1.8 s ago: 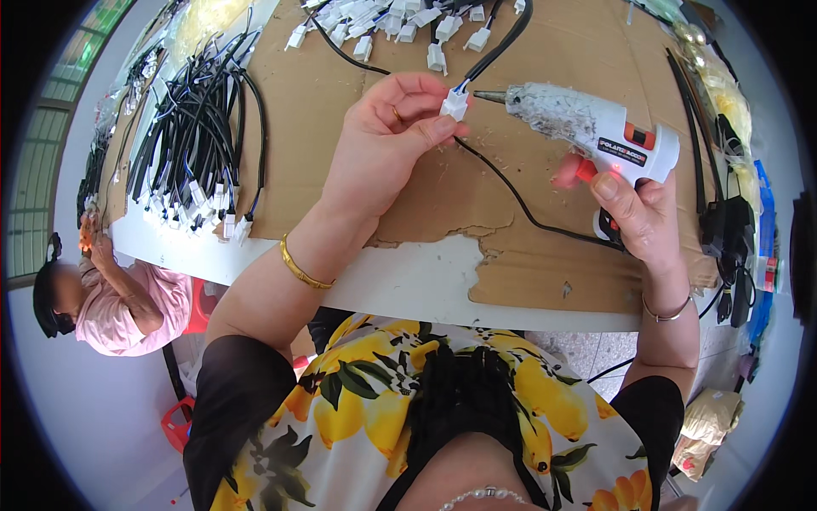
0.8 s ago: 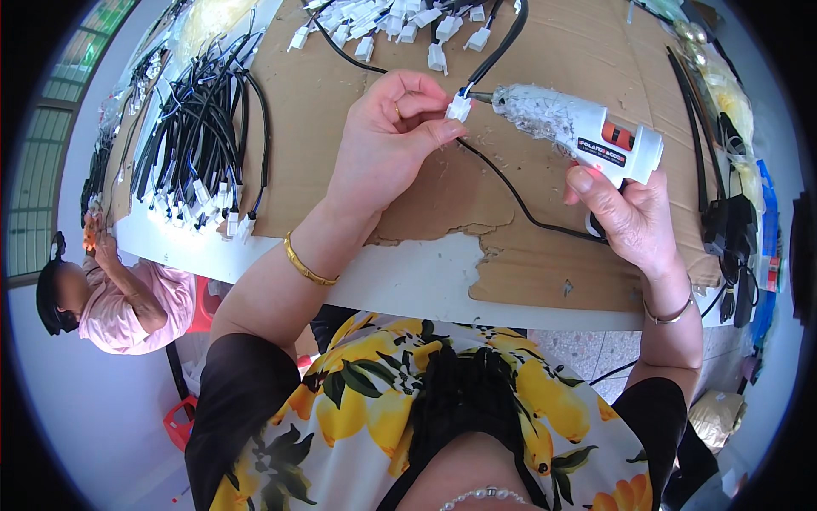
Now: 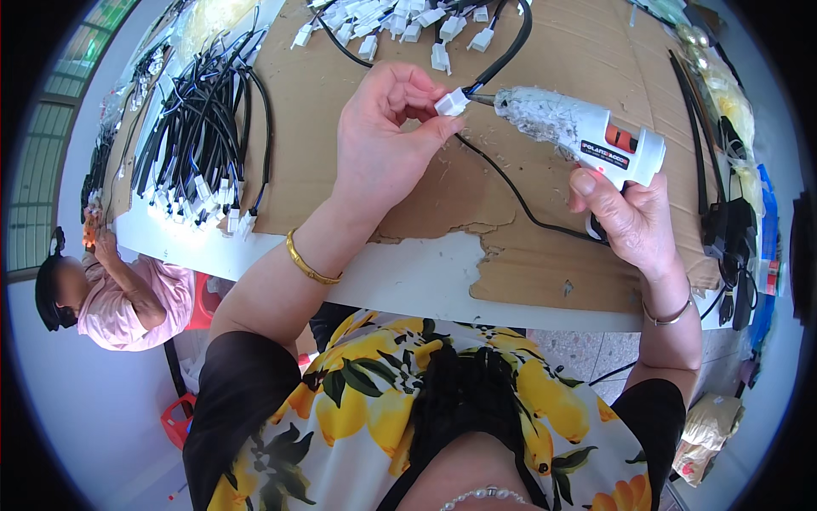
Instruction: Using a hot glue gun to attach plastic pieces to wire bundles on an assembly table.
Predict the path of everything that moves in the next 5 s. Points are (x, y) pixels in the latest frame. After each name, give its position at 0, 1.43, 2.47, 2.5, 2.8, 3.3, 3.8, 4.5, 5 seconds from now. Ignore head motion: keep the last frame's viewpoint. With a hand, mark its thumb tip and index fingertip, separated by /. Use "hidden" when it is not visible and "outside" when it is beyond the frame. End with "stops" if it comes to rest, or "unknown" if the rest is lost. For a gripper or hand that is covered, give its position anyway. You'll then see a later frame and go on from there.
black cable with white connector: (521, 38) (523, 44) (542, 38) (542, 38) (539, 31) (534, 33) (544, 43) stops
left hand: (454, 120)/(433, 85) (450, 119)/(433, 88) (451, 107)/(444, 85) (450, 105)/(445, 85) (446, 106)/(451, 88) (445, 111)/(458, 91) (435, 102)/(457, 89) (442, 106)/(451, 96) (449, 106)/(461, 91)
right hand: (577, 177)/(575, 168) (570, 187)/(564, 157) (587, 174)/(584, 170) (587, 173)/(583, 170) (590, 167)/(585, 172) (590, 170)/(578, 151) (582, 172)/(569, 141) (583, 156)/(572, 161) (582, 164)/(573, 159)

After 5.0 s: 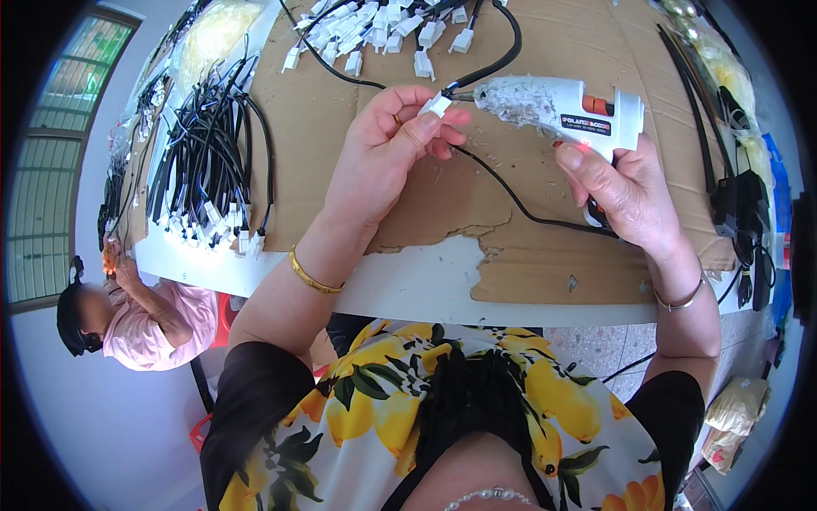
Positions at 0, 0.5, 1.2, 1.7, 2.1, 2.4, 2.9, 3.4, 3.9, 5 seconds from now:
white hot glue gun: (566, 109) (571, 105) (573, 104) (571, 107) (571, 110) (570, 111) (573, 109) (572, 109) (574, 102) (584, 99)
black cable with white connector: (517, 42) (515, 32) (522, 33) (515, 33) (520, 38) (519, 38) (519, 35) (518, 31) (516, 25) (509, 24)
left hand: (431, 113)/(442, 96) (424, 105)/(443, 93) (415, 103)/(445, 101) (420, 107)/(439, 99) stops
right hand: (565, 155)/(558, 151) (570, 155)/(559, 144) (571, 154)/(560, 141) (568, 153)/(561, 150) (572, 156)/(565, 154) (569, 161)/(564, 157) (574, 150)/(566, 157) (569, 153)/(565, 153) (575, 146)/(567, 148) (582, 139)/(573, 146)

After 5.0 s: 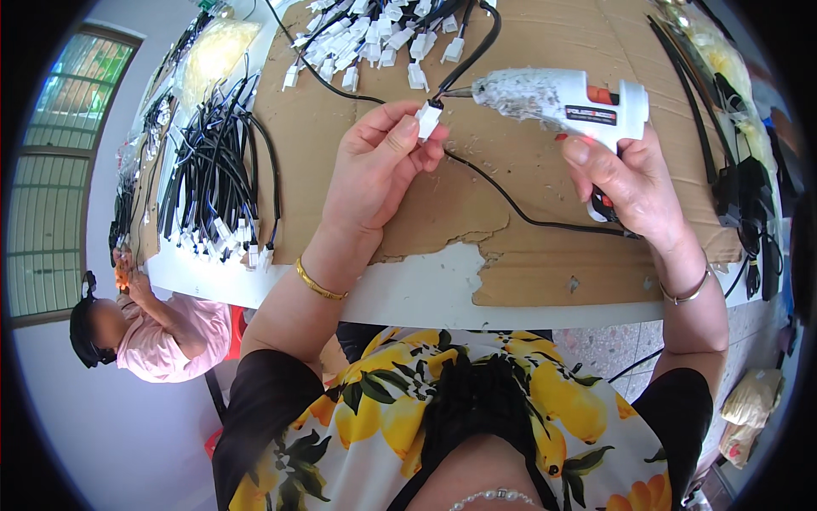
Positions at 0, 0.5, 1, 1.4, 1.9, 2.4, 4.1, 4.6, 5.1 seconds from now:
white hot glue gun: (569, 100) (560, 109) (561, 107) (557, 108) (553, 112) (552, 111) (594, 60) (582, 58) (581, 59)
black cable with white connector: (494, 31) (496, 38) (495, 47) (495, 50) (495, 53) (500, 51) hidden (233, 124) (210, 122)
left hand: (404, 116)/(425, 108) (416, 122)/(418, 98) (420, 125)/(398, 100) (424, 129)/(398, 102) (424, 128)/(399, 103) (415, 119)/(397, 102) unknown
right hand: (569, 140)/(563, 147) (564, 159)/(556, 156) (564, 151)/(559, 157) (559, 154)/(553, 154) (554, 161)/(544, 147) (553, 162)/(544, 149) (600, 81)/(575, 92) (598, 85)/(563, 76) (595, 85)/(563, 80)

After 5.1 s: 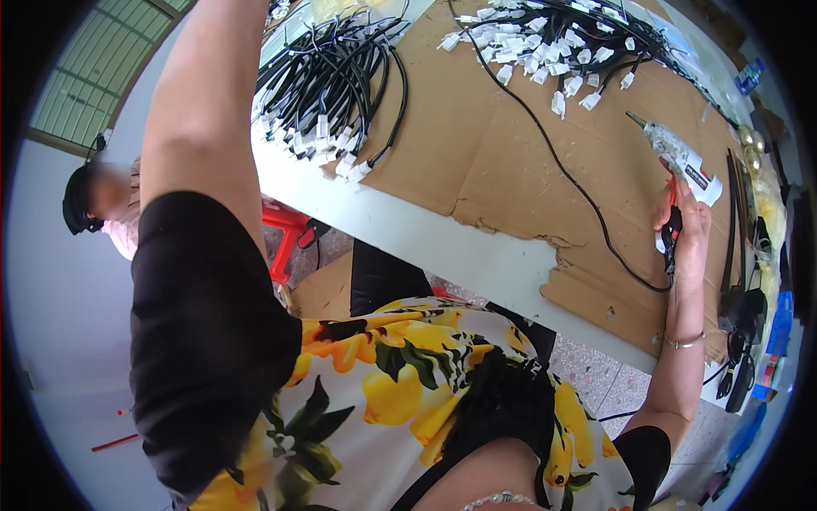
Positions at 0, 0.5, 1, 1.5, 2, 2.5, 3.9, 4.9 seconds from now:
white hot glue gun: (680, 160) (677, 161) (676, 158) (672, 161) (673, 163) (675, 167) (684, 167) (615, 140)
black cable with white connector: (359, 31) (340, 20) (386, 62) (406, 73) (424, 93) (405, 73) (409, 86) (409, 86)
left hand: outside (310, 18)/(317, 23) (368, 119)/(371, 97) (378, 122)/(383, 101) (396, 163)/(392, 141) (357, 138)/(352, 119) (640, 217)/(649, 161) (615, 211)/(627, 160)
right hand: (683, 181)/(661, 167) (682, 185)/(660, 179) (680, 182)/(656, 171) (678, 183)/(658, 187) (678, 183)/(657, 188) (680, 187)/(658, 188) (668, 191)/(662, 158) (592, 163)/(613, 128)

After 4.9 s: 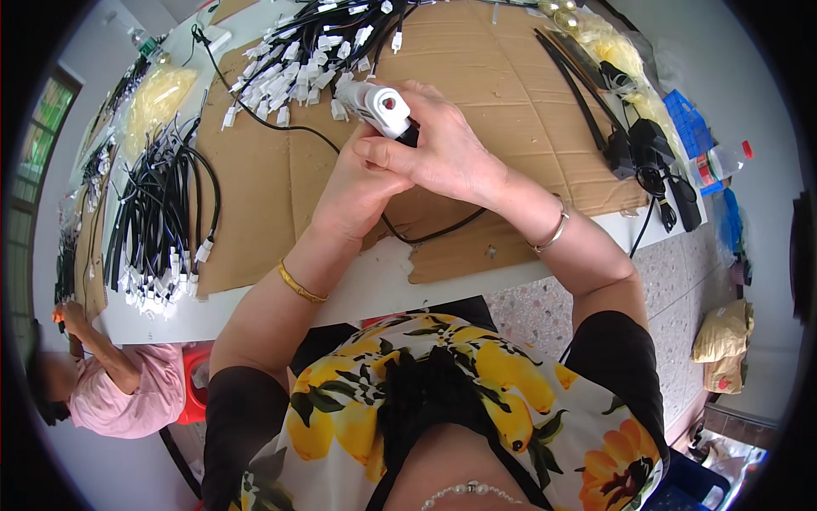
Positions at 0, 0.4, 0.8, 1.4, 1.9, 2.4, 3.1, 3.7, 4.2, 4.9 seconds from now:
white hot glue gun: (383, 110) (376, 105) (357, 104) (355, 101) (362, 99) (345, 105) (356, 103) (360, 96) (356, 90) (357, 84)
long black glue stick: (588, 84) (588, 84) (581, 80) (575, 76) (608, 68) (599, 48) (602, 75) (535, 132) (526, 129) (541, 135)
left hand: (422, 169)/(411, 116) (411, 166)/(404, 114) (387, 138)/(372, 93) (391, 141)/(378, 94) (388, 142)/(379, 96) (378, 147)/(378, 96) (393, 153)/(387, 97) (399, 152)/(389, 97) (404, 145)/(382, 108) (401, 137)/(377, 109)
right hand: (369, 147)/(377, 101) (372, 140)/(382, 75) (540, 59)/(541, 46) (567, 73)/(574, 72) (593, 16)/(590, 17) outside (691, 34)/(631, 45) (496, 132)/(496, 127) (476, 120)/(482, 116) (489, 121)/(495, 112)

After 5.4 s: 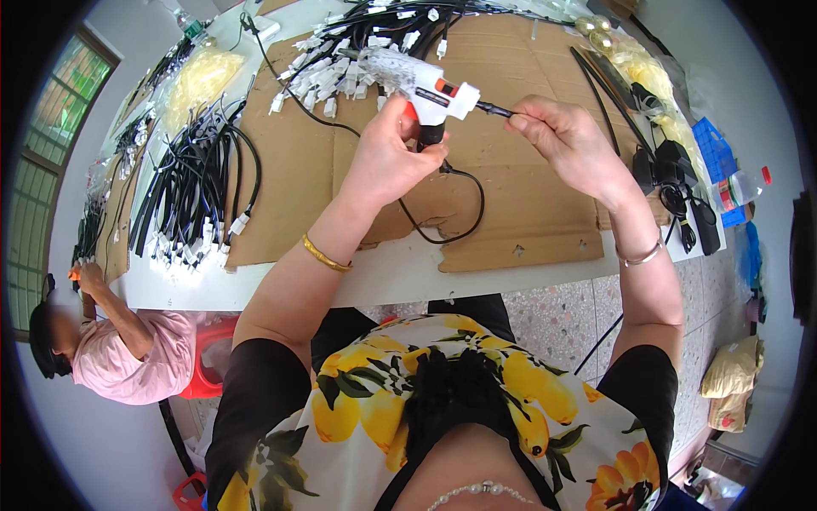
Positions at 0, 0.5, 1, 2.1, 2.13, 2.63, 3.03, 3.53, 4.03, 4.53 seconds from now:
white hot glue gun: (423, 87) (424, 92) (421, 93) (412, 83) (414, 83) (450, 54) (451, 45) (434, 52) (470, 54) (479, 54)
long black glue stick: (581, 138) (565, 170) (557, 181) (533, 148) (534, 148) (538, 119) (547, 125) (592, 139) (588, 145) (588, 145)
left hand: (444, 145)/(432, 115) (442, 141)/(426, 117) (438, 141)/(424, 113) (432, 134)/(414, 106) (433, 135)/(415, 105) (439, 116)/(411, 72) (537, 96)/(551, 88) (570, 88)/(567, 85) (285, 8)/(288, 2) (283, 102)/(282, 99)
right hand: (517, 122)/(519, 123) (512, 134)/(510, 154) (508, 138)/(502, 158) (451, 134)/(448, 114) (443, 131)/(441, 112) (444, 84)/(429, 83) (463, 81)/(456, 67) (437, 94)/(427, 88) (458, 78)/(448, 83) (487, 82)/(461, 61)

